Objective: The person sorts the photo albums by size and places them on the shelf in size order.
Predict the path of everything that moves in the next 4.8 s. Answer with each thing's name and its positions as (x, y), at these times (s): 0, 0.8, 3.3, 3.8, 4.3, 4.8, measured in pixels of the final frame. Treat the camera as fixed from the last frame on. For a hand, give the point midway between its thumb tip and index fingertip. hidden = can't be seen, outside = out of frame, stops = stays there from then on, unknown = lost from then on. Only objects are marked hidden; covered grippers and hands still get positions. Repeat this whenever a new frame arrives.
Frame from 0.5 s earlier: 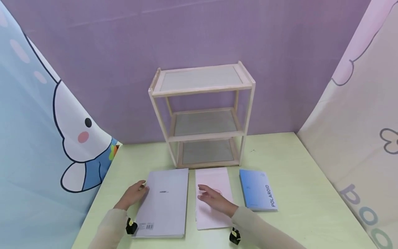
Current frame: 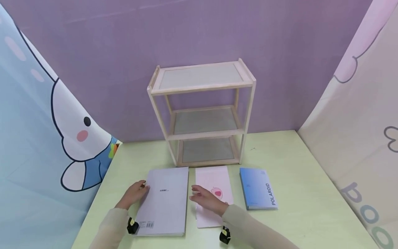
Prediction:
right hand: (189, 192) (186, 195) (182, 200) (182, 201) (180, 200) (180, 197)

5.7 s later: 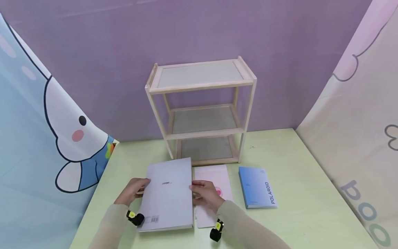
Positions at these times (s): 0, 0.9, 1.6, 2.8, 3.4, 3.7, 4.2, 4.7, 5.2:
large white photo album: (167, 193) (182, 189) (192, 187) (205, 176) (206, 170) (207, 166) (208, 162) (209, 157) (210, 148)
left hand: (149, 182) (163, 178) (171, 175) (177, 166) (176, 159) (174, 154) (174, 148) (174, 142) (172, 133)
right hand: (189, 185) (204, 180) (213, 179) (228, 170) (234, 164) (236, 160) (239, 155) (240, 150) (242, 139)

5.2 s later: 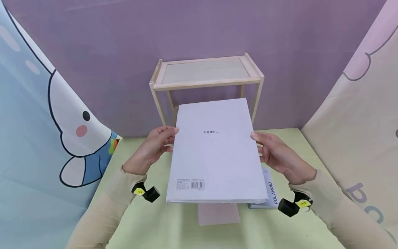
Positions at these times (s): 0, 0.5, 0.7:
large white photo album: (215, 147) (215, 134) (214, 128)
left hand: (176, 131) (173, 118) (172, 112)
right hand: (248, 139) (259, 132) (252, 121)

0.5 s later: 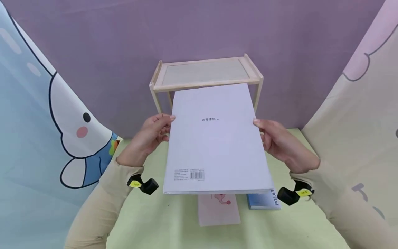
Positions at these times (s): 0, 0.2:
right hand: (259, 133) (252, 121)

